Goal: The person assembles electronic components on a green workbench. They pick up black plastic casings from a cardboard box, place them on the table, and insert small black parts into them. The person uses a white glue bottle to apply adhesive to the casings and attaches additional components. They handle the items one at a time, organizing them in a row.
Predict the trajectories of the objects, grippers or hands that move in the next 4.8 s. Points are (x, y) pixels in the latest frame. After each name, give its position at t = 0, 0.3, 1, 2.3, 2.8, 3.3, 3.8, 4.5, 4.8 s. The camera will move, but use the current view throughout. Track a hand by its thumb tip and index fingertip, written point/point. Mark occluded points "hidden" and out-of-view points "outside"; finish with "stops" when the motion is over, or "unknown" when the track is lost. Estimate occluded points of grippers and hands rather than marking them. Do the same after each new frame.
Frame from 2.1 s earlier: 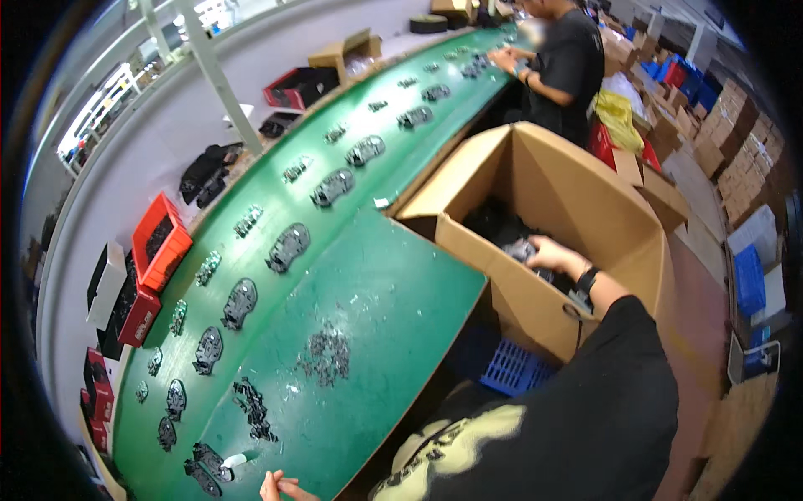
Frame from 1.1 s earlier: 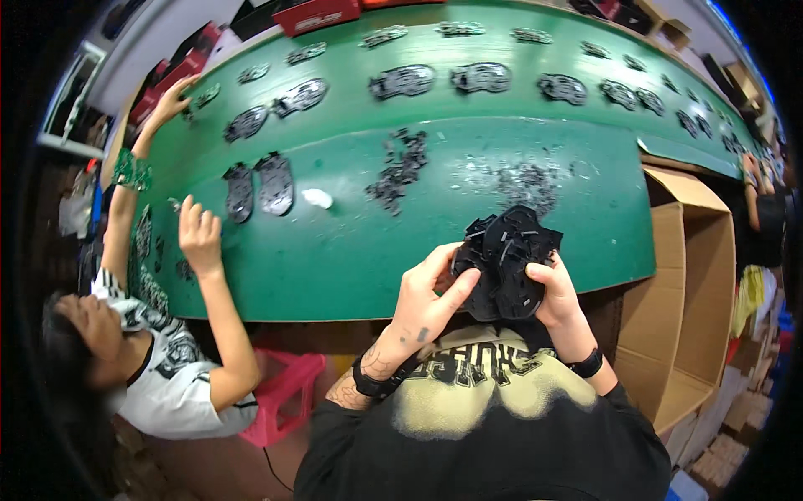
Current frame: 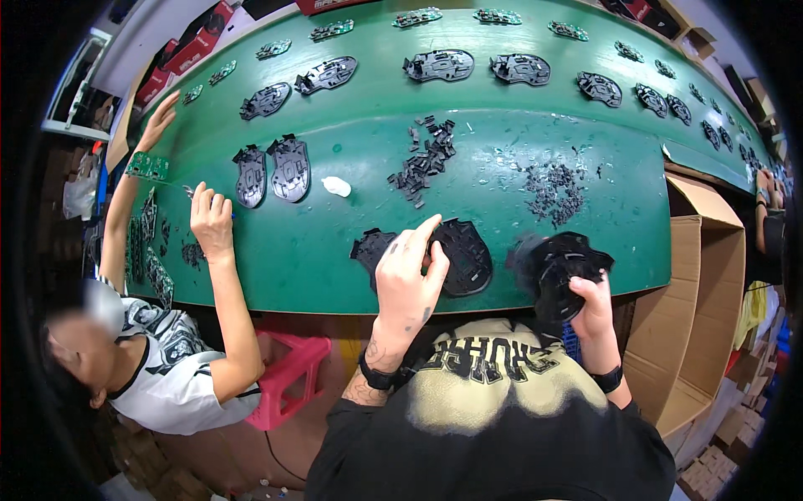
black plastic mouse casing: (374, 253) (368, 249) (382, 270) stops
black plastic mouse casing: hidden (541, 246) (538, 264) (571, 269) (555, 262) (555, 254) stops
black plastic mouse casing: (563, 272) (545, 281) (551, 301) (617, 260) (597, 243) stops
small black plastic part: hidden hidden hidden hidden hidden (591, 169) (595, 269) stops
left hand: (436, 250)/(437, 219) (425, 243)/(426, 220) (460, 296)/(480, 279) (534, 314)/(560, 301) (526, 311)/(543, 301) (563, 302)/(587, 285) (563, 300)/(591, 274) (558, 307)/(592, 281) (558, 308)/(593, 281)
right hand: (571, 283)/(562, 256) (548, 292)/(555, 278) (554, 312)/(558, 292) (618, 251)/(624, 242) (604, 169)/(599, 159) (602, 180)/(598, 172) (606, 273)/(603, 266) (605, 279)/(603, 271) (601, 279)/(601, 272)

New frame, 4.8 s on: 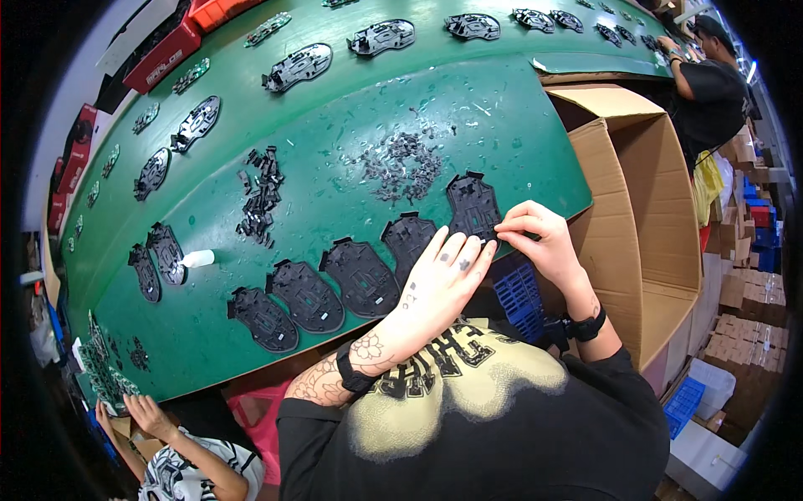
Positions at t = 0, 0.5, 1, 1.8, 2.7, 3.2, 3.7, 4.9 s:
small black plastic part: hidden hidden hidden (476, 254) (448, 263) hidden hidden hidden
small black plastic part: hidden hidden hidden hidden hidden hidden (424, 126) (399, 284)
left hand: (465, 282)/(493, 243) (466, 281)/(492, 242) (466, 279)/(490, 244) (423, 311)/(446, 286) (427, 316)/(449, 282) (425, 311)/(447, 281) (425, 306)/(446, 281) (392, 329)/(398, 312)
right hand: (505, 235)/(502, 228) (502, 233)/(506, 226) (489, 191)/(482, 177) (482, 251)/(483, 242) (460, 266)/(459, 261) (453, 256)/(459, 253) (439, 131)/(429, 122) (413, 278)/(403, 273)

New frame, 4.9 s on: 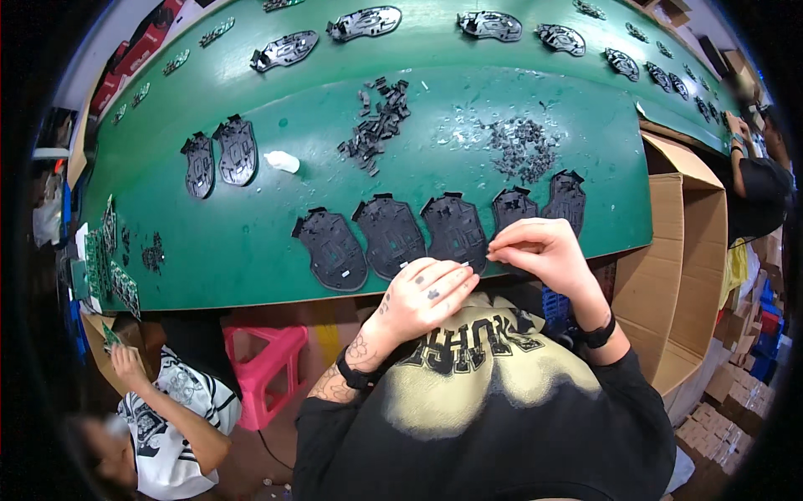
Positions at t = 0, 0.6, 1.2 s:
right hand: (502, 253)/(494, 245) (488, 259)/(486, 251) (484, 250)/(488, 246)

